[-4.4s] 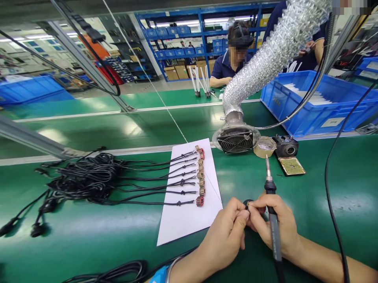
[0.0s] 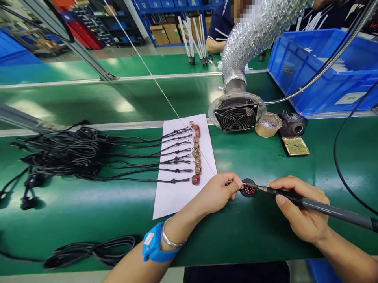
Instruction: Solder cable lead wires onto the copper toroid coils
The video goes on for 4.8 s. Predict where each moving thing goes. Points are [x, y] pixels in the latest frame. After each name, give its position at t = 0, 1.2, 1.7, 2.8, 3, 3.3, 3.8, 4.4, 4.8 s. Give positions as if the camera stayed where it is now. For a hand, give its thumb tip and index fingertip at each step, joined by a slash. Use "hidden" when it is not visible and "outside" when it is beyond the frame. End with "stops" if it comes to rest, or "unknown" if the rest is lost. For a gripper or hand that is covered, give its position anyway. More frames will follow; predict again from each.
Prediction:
soldering iron: [310, 204] [298, 229] [297, 230] [295, 217] [295, 216] [286, 200] [270, 205] [269, 207] [266, 211]
coiled black power cable: [97, 252] [101, 247] [100, 246] [102, 246] [103, 246] [105, 245] [93, 250] [93, 252] [99, 249]
thin silver solder wire: [180, 120] [182, 123] [183, 123] [183, 123] [184, 124] [187, 125] [184, 118] [183, 117] [181, 120]
left hand: [242, 182]/[240, 191] [243, 183]/[240, 192] [243, 183]/[241, 192] [242, 179]/[241, 193] [241, 177]/[240, 192] [245, 186]/[242, 200] [246, 189]/[243, 201] [243, 188]/[244, 199] [243, 189]/[242, 202]
right hand: [279, 194]/[273, 190] [279, 215]/[267, 207] [275, 214]/[263, 206] [275, 204]/[267, 190] [275, 203]/[267, 190] [266, 186]/[259, 179] [255, 193]/[246, 190] [253, 193]/[244, 188] [253, 197]/[242, 189]

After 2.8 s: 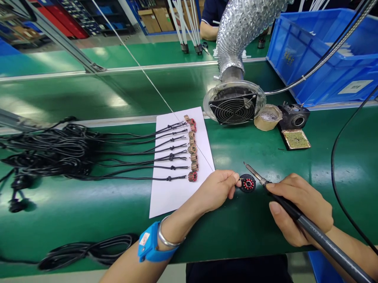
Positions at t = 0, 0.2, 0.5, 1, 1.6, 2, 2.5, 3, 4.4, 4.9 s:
soldering iron: [297, 215] [297, 215] [287, 197] [270, 202] [269, 203] [266, 208] [266, 206] [265, 206] [319, 220] [313, 217]
coiled black power cable: [92, 251] [93, 251] [94, 251] [81, 257] [83, 257] [88, 254] [89, 254] [88, 258] [93, 258] [95, 254]
left hand: [241, 175]/[240, 189] [239, 173]/[239, 188] [244, 182]/[241, 196] [245, 186]/[242, 197] [242, 184]/[243, 195] [242, 185]/[241, 198] [245, 186]/[244, 199] [246, 188]/[241, 198] [242, 185]/[241, 194] [242, 186]/[241, 195]
right hand: [275, 201]/[267, 188] [276, 201]/[268, 188] [266, 183]/[258, 175] [254, 189]/[245, 187] [253, 189]/[243, 184] [252, 194]/[240, 185] [253, 194]/[241, 187] [256, 194]/[241, 190] [291, 209]/[279, 194] [290, 212]/[278, 202]

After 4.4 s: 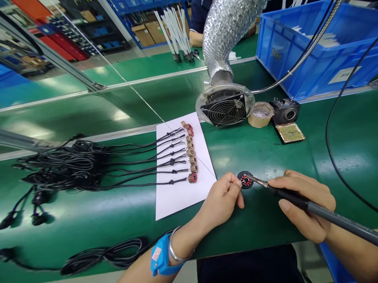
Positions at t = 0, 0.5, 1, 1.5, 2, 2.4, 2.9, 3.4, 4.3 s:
soldering iron: [307, 205] [304, 203] [301, 214] [303, 215] [302, 216] [303, 216] [300, 217] [303, 215] [304, 215]
coiled black power cable: [106, 255] [108, 253] [108, 252] [109, 251] [108, 251] [109, 251] [110, 250] stops
thin silver solder wire: [168, 127] [168, 129] [168, 128] [169, 128] [168, 128] [169, 129] [169, 131] [170, 133] [170, 135]
right hand: [283, 198]/[270, 185] [284, 201]/[270, 193] [284, 209]/[267, 203] [286, 210]/[269, 203] [285, 209]/[267, 205] [287, 211]/[270, 205] [283, 210]/[267, 205] [286, 210]/[269, 202] [287, 210]/[271, 203]

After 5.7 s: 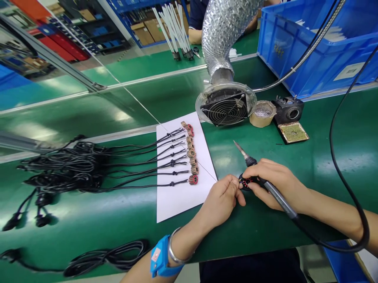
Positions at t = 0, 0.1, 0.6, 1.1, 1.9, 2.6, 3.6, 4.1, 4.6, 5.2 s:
soldering iron: [268, 186] [264, 185] [262, 183] [265, 194] [270, 194] [308, 189] [314, 198] [317, 206] [317, 206] [317, 193]
coiled black power cable: [108, 257] [108, 257] [110, 254] [108, 257] [105, 259] [110, 260] [120, 255] [121, 254] [122, 254] [123, 256]
thin silver solder wire: [167, 130] [167, 130] [168, 132] [170, 129] [171, 129] [174, 125] [171, 123] [171, 123] [172, 124] [166, 122]
left hand: [239, 178]/[241, 189] [239, 178]/[241, 189] [239, 178]/[241, 190] [245, 184]/[245, 198] [246, 182]/[244, 190] [250, 179]/[247, 185] [250, 175]/[247, 183] [250, 177]/[247, 184] [252, 177]/[248, 185] [251, 181]/[246, 187]
right hand: [252, 182]/[245, 181] [250, 181]/[243, 181] [249, 180]/[242, 179] [251, 186]/[242, 190] [253, 185]/[242, 181] [279, 179]/[271, 167] [290, 193]/[280, 188] [295, 199]/[282, 192] [294, 199]/[280, 194] [291, 181]/[285, 171]

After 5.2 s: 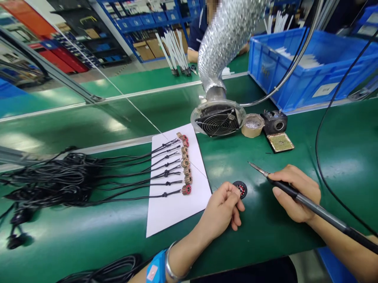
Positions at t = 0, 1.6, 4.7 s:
soldering iron: [298, 197] [256, 188] [265, 196]
red copper toroid coil: [240, 189] [244, 192] [258, 199]
thin silver solder wire: [162, 134] [160, 106] [160, 106]
right hand: [277, 187]/[270, 178] [243, 201]/[245, 181] [252, 205]/[238, 188]

